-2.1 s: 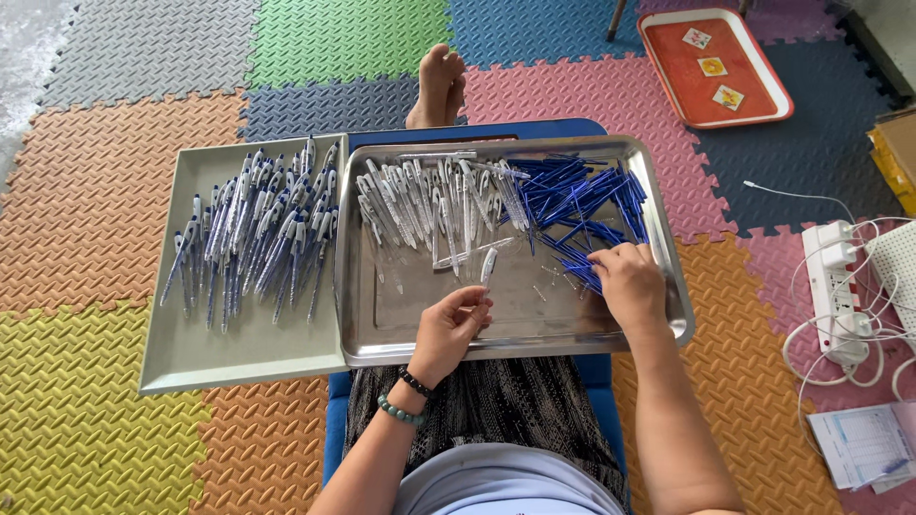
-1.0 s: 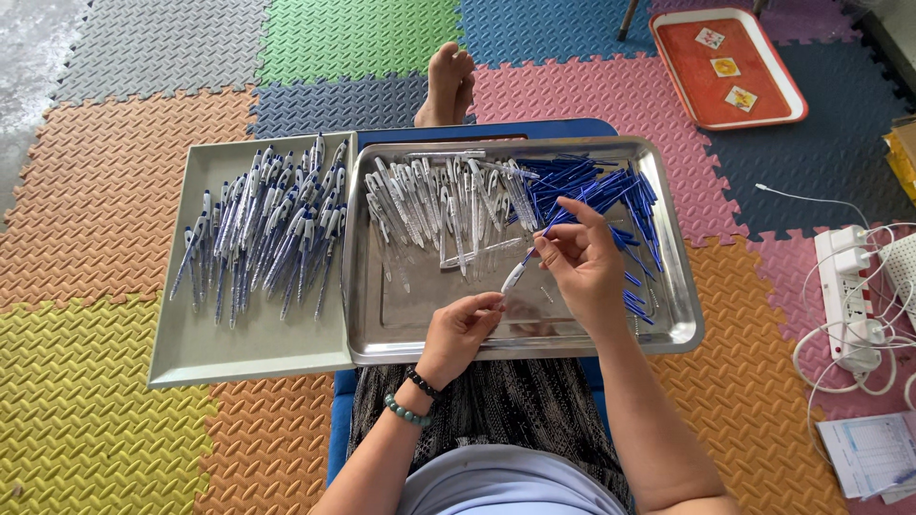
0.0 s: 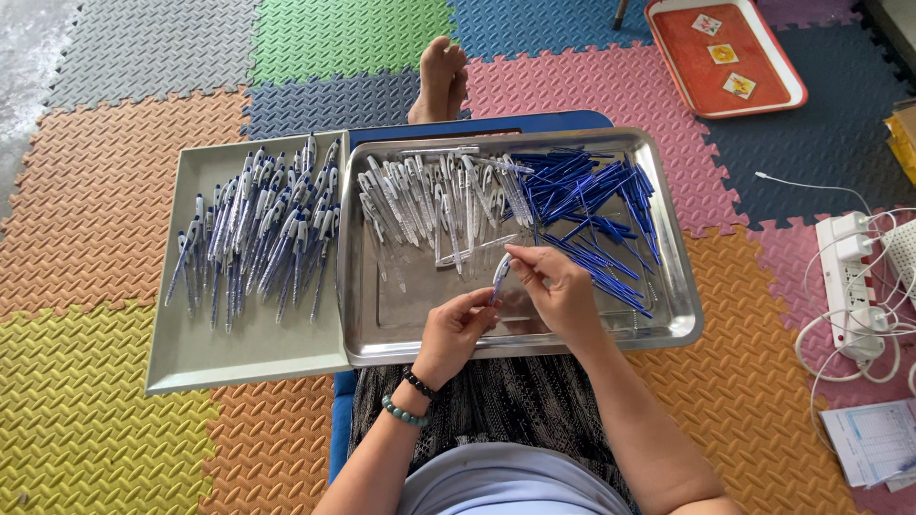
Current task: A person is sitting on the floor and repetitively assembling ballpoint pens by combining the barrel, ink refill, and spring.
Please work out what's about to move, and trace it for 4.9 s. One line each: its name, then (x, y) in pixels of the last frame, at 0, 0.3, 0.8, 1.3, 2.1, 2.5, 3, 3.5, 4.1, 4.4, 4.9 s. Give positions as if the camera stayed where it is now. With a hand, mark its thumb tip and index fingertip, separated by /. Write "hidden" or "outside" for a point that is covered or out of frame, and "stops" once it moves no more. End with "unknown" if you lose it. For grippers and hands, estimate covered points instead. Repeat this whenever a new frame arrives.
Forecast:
clear pen barrel with white clip: (498, 283) (488, 282) (483, 281) (463, 281) (476, 282) (483, 285) (492, 295) (487, 292) stops
blue pen plunger tube: hidden hidden (594, 224) (504, 290) (523, 264) (525, 268) (532, 264) (506, 246) (500, 251) (499, 256) (495, 259)
left hand: (495, 312)/(497, 293) (487, 306)/(491, 287) (480, 306)/(484, 289) (480, 295)/(482, 290) (470, 291)/(486, 287) (478, 298)/(486, 284) (492, 307)/(496, 292) stops
right hand: (506, 262)/(504, 249) (575, 234)/(572, 228) (604, 231)/(610, 226) (496, 299)/(499, 289) (518, 281)/(526, 262) (525, 273)/(525, 268) (531, 259)/(529, 255) (501, 246)/(507, 227) (498, 244)/(498, 228) (504, 241)/(499, 236) (502, 249)/(495, 246)

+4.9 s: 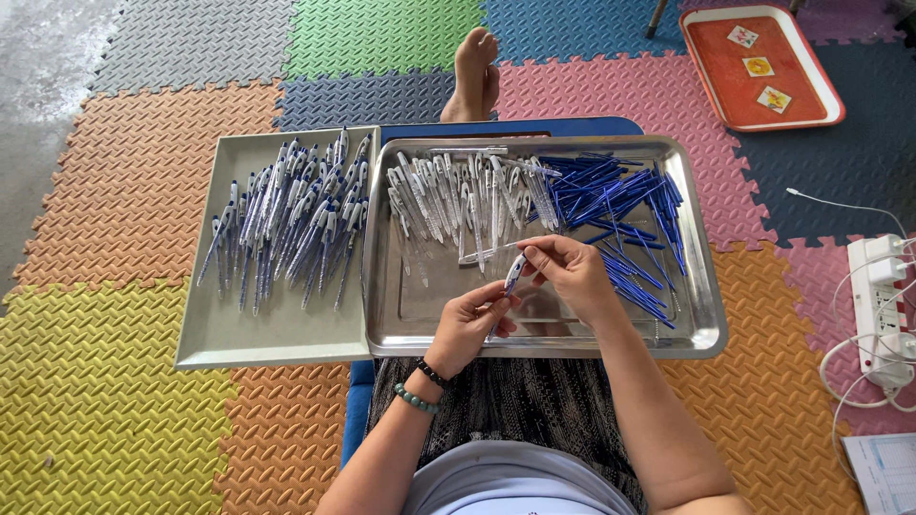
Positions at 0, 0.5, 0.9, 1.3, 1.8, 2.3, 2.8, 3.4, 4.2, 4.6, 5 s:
clear pen barrel with white clip: (508, 289) (508, 289) (498, 286) (495, 288) (496, 287) (326, 241) (327, 252) hidden hidden hidden hidden
blue pen plunger tube: (521, 259) (521, 260) (506, 248) (490, 248) (498, 247) hidden hidden hidden hidden hidden hidden
clear pen barrel with white clip: (495, 250) (495, 250) (495, 250) (495, 250) (495, 250) (495, 250) (495, 250) (493, 263) (517, 287) stops
left hand: (509, 301)/(512, 282) (510, 301)/(512, 282) (499, 293)/(504, 278) (496, 288)/(495, 275) (498, 292)/(486, 259) (338, 249)/(335, 229) (403, 232)/(397, 220) (480, 261)/(470, 237) (511, 305)/(514, 290) stops
right hand: (529, 248)/(522, 245) (527, 250)/(523, 247) (568, 266)/(564, 262) (563, 290)/(566, 290) (543, 286)/(539, 278) (548, 285)/(543, 278) (547, 286)/(540, 278) (547, 285)/(543, 276) (539, 260)/(548, 251) (537, 267)/(542, 261) (537, 268)/(538, 262)

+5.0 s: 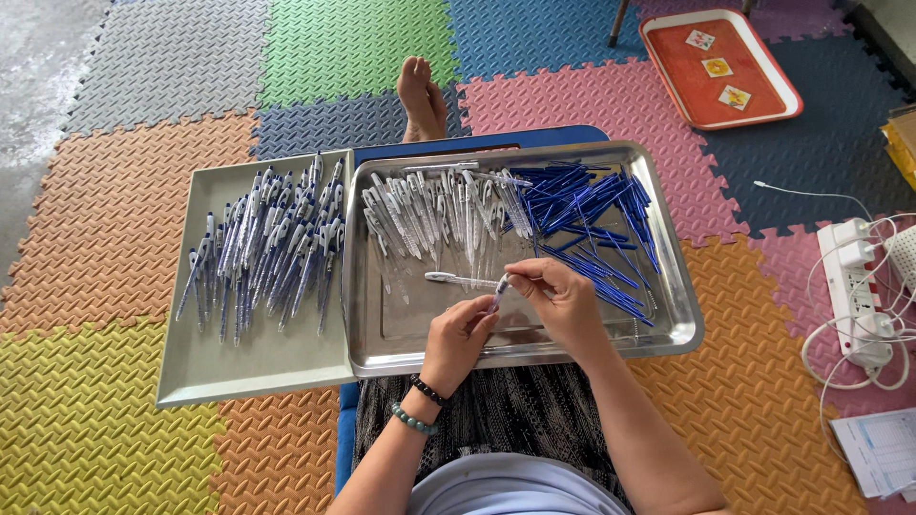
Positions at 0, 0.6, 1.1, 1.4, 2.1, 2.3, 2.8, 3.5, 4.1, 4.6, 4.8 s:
clear pen barrel with white clip: (498, 296) (475, 292) (488, 292) (493, 296) (492, 292) (485, 286) (481, 289) (476, 292) (466, 293) (469, 292) (475, 290)
thin blue ink refill: hidden (612, 253) (525, 228) (523, 228) (501, 242) (488, 277) (483, 298) (475, 300) (467, 300) (470, 298) (474, 297)
left hand: (493, 315)/(495, 299) (479, 312)/(482, 282) (484, 322)/(492, 285) (486, 322)/(494, 285) (486, 318)/(493, 284) (481, 317)/(488, 282) (477, 316)/(483, 280) (474, 310)/(477, 283) (467, 308)/(469, 283) (469, 310)/(472, 287) (472, 314)/(477, 289)
right hand: (512, 275)/(512, 270) (616, 253)/(620, 237) (531, 217)/(547, 179) (527, 218)/(543, 180) (500, 240)/(504, 212) (498, 246)/(496, 235) (515, 249)/(511, 235) (561, 275)/(561, 273) (617, 232)/(619, 229) (606, 250)/(608, 240) (603, 241)/(606, 236)

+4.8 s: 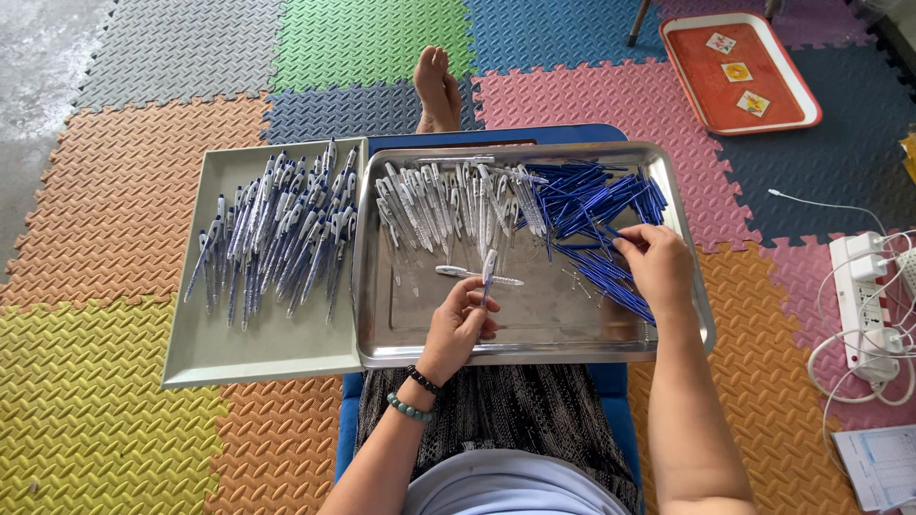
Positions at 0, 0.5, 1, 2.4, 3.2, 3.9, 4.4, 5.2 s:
clear pen barrel with white clip: (487, 286) (490, 288) (494, 293) (498, 292) (495, 292) (496, 291) (497, 287) (319, 263)
blue pen plunger tube: (614, 233) (534, 270) (537, 250) (524, 250) (508, 259) (512, 259) (514, 260) hidden
left hand: (482, 310)/(489, 285) (482, 311)/(493, 289) (484, 314)/(496, 291) (490, 313)/(499, 286) (491, 312)/(497, 284) (489, 309)/(496, 283) (491, 310)/(496, 284) (333, 280)/(321, 256)
right hand: (617, 242)/(620, 237) (522, 276)/(526, 268) (531, 252)/(537, 234) (523, 256)/(524, 229) (511, 247)/(508, 236) (517, 247)/(509, 248) (519, 248)/(513, 248) (592, 255)/(592, 250)

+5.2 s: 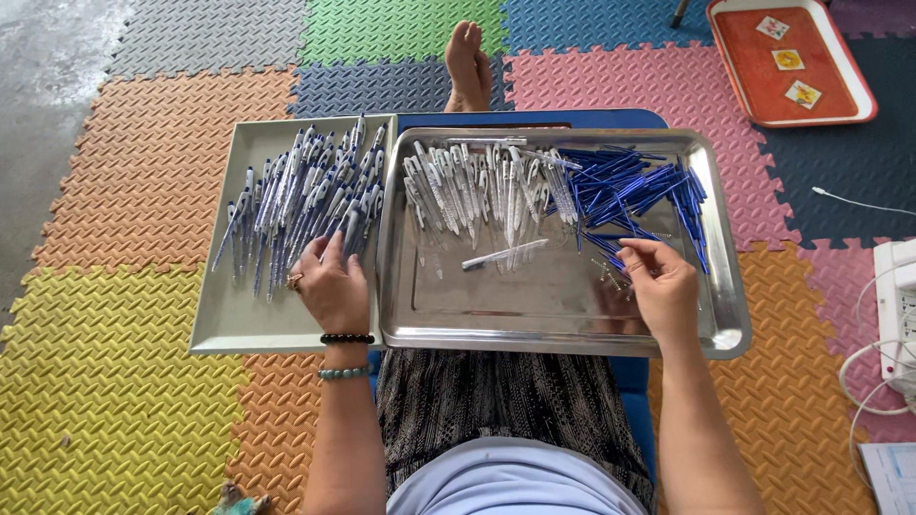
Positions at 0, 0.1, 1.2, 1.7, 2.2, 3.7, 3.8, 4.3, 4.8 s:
clear pen barrel with white clip: (343, 242) (357, 227) hidden hidden hidden hidden hidden hidden hidden
clear pen barrel with white clip: (505, 255) (505, 255) (504, 266) (518, 303) (521, 302) (517, 283) stops
small metal spring: (621, 253) (641, 242) (638, 249) (551, 258) (540, 270) hidden hidden hidden hidden
thin blue ink refill: hidden hidden hidden hidden hidden (570, 206) (568, 207) (550, 224) (518, 284)
left hand: (356, 259)/(345, 234) (373, 253)/(365, 230) (462, 245)/(470, 223) (525, 278)/(536, 268) (525, 280)/(529, 278) (515, 283)/(522, 271) stops
right hand: (625, 247)/(625, 242) (639, 245)/(640, 239) (639, 251)/(642, 247) (549, 258)/(558, 245) (538, 272)/(546, 266) (569, 210)/(600, 159) (567, 212)/(597, 161) (550, 226)/(570, 184) (536, 240)/(533, 233)

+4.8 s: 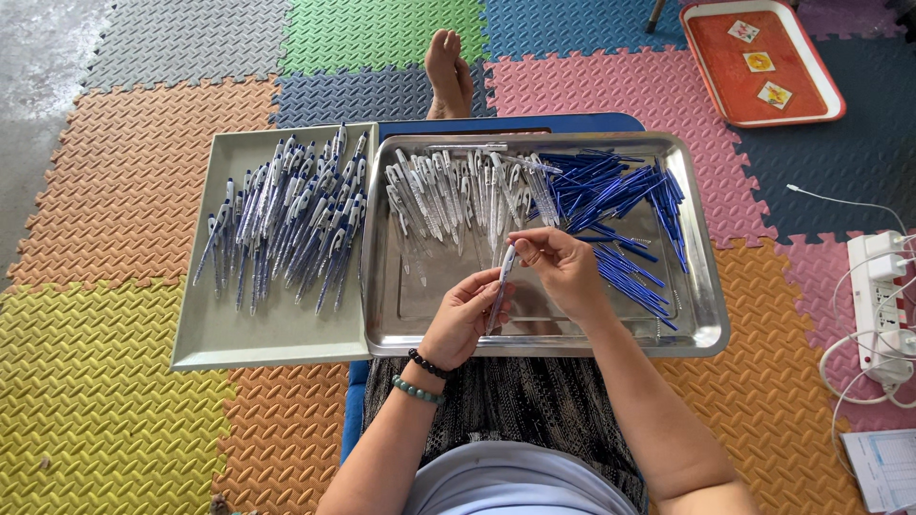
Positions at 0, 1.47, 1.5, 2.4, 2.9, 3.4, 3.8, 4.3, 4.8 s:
blue pen plunger tube: hidden (625, 243) (626, 243) (515, 287) (542, 247) (517, 278) (523, 284) (540, 248) (534, 245)
right hand: (517, 243)/(514, 237) (639, 249)/(646, 250) (639, 248)/(645, 250) (519, 289)/(516, 281) (548, 237)/(548, 231) (518, 279)/(513, 253) (514, 293)/(514, 260) (546, 235)/(549, 229) (535, 232)/(539, 227)

